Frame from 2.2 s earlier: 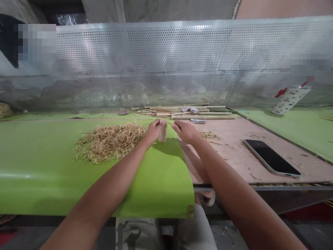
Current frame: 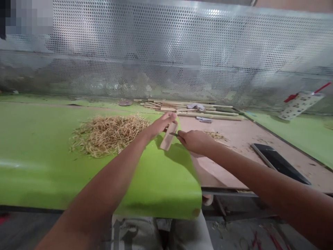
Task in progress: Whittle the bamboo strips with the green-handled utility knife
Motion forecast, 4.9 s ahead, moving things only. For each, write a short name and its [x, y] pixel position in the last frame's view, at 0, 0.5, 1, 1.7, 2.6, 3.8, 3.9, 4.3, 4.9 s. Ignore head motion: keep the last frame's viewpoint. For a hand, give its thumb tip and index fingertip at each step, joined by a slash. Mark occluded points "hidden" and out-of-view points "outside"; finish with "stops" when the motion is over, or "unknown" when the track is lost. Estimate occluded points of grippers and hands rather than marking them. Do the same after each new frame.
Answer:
short flat bamboo strip: [169, 135] [173, 132] [171, 119] [169, 120] [171, 122] [171, 123] stops
green-handled utility knife: [185, 138] [188, 127] [190, 120] [184, 130] [184, 132] [185, 128] [185, 129] [185, 132] [186, 133]
left hand: [177, 123]/[178, 119] [174, 129]/[171, 118] [177, 128]/[176, 126] [176, 129]/[172, 129] [179, 133]/[174, 127] [180, 128]/[176, 122] [179, 128]/[175, 122] [181, 131]/[175, 122] [179, 131]/[175, 125]
right hand: [177, 138]/[180, 139] [177, 123]/[183, 128] [185, 119]/[181, 118] [177, 127]/[177, 129] [175, 133]/[175, 129] [180, 126]/[181, 107] [178, 129]/[181, 107] [175, 133]/[180, 109] [176, 130]/[177, 116]

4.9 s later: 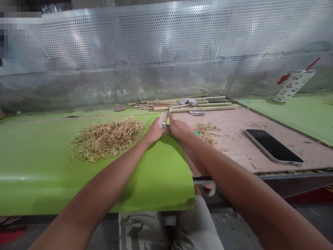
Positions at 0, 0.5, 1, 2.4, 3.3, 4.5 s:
green-handled utility knife: [178, 129] [177, 129] [176, 128] [175, 131] [182, 122] [177, 128]
left hand: [170, 128]/[166, 123] [171, 128]/[166, 122] [171, 127]/[166, 122] [160, 118]/[162, 117] [159, 120]/[157, 113] [171, 126]/[166, 127]
right hand: [168, 127]/[168, 114] [168, 129]/[168, 111] [168, 128]/[168, 112] [169, 132]/[166, 111] [173, 119]/[178, 107] [171, 128]/[169, 112]

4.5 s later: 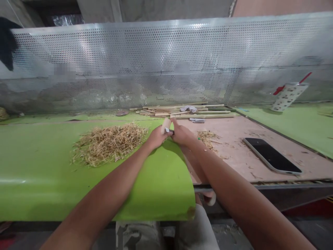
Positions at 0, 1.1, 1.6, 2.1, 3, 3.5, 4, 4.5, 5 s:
right hand: [172, 135]/[171, 118] [170, 135]/[170, 116] [170, 135]/[170, 121] [172, 134]/[171, 126] [173, 131]/[171, 120] [171, 131]/[169, 128] [171, 133]/[168, 123] [172, 130]/[170, 127] [170, 137]/[167, 123]

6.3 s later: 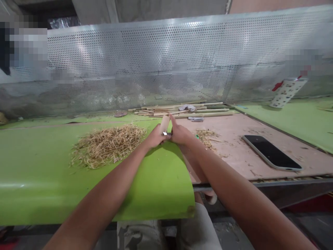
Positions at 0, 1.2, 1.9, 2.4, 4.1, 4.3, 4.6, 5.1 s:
short flat bamboo strip: [164, 127] [164, 129] [157, 127] hidden [161, 136] [161, 136] [162, 135] [159, 134]
green-handled utility knife: [177, 135] [178, 135] [179, 132] [179, 125] [176, 136] [177, 139] [177, 146] [177, 146]
left hand: [171, 136]/[167, 130] [171, 135]/[167, 131] [157, 123]/[161, 127] unknown
right hand: [168, 137]/[171, 114] [170, 135]/[171, 118] [175, 135]/[172, 125] [171, 122]/[171, 124] [165, 135]/[170, 140] [165, 139]/[169, 142] [164, 148]/[170, 150] [166, 148]/[169, 149]

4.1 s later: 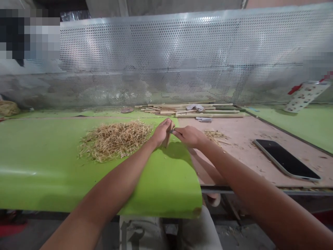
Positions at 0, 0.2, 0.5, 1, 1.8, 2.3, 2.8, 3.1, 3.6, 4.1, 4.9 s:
green-handled utility knife: [184, 135] [184, 138] [184, 145] [184, 145] [183, 143] [180, 144] [189, 126] [180, 122] [179, 125] stops
left hand: [171, 119]/[173, 128] [172, 119]/[173, 127] [171, 119]/[173, 126] [169, 117]/[167, 124] [171, 119]/[171, 125] [170, 118]/[171, 125] [165, 116]/[168, 124] [162, 115]/[166, 126] [165, 118]/[168, 125] stops
right hand: [173, 133]/[177, 138] [172, 137]/[176, 140] [171, 146]/[177, 149] [173, 146]/[176, 147] [174, 143]/[176, 144] [172, 148]/[175, 150] [178, 125]/[181, 129] [173, 114]/[177, 127] [168, 116]/[173, 128] stops

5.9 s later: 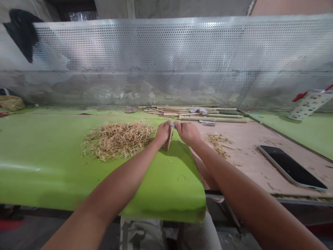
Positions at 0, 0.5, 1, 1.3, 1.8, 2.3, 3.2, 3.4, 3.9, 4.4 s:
short flat bamboo strip: [169, 138] [168, 136] [167, 133] [168, 132] [180, 129] [175, 130] [176, 133] [176, 133] [174, 133] [174, 136]
green-handled utility knife: [184, 129] [183, 137] [184, 141] [187, 127] [188, 125] [191, 127] [190, 129] [190, 130] [188, 144] [191, 127]
right hand: [172, 122]/[177, 132] [170, 131]/[178, 138] [172, 135]/[178, 141] [177, 125]/[177, 123] [180, 123]/[181, 124] [182, 125]/[185, 126] [183, 127]/[185, 129] [182, 131]/[185, 132] [181, 145]/[183, 144] [184, 127]/[186, 129]

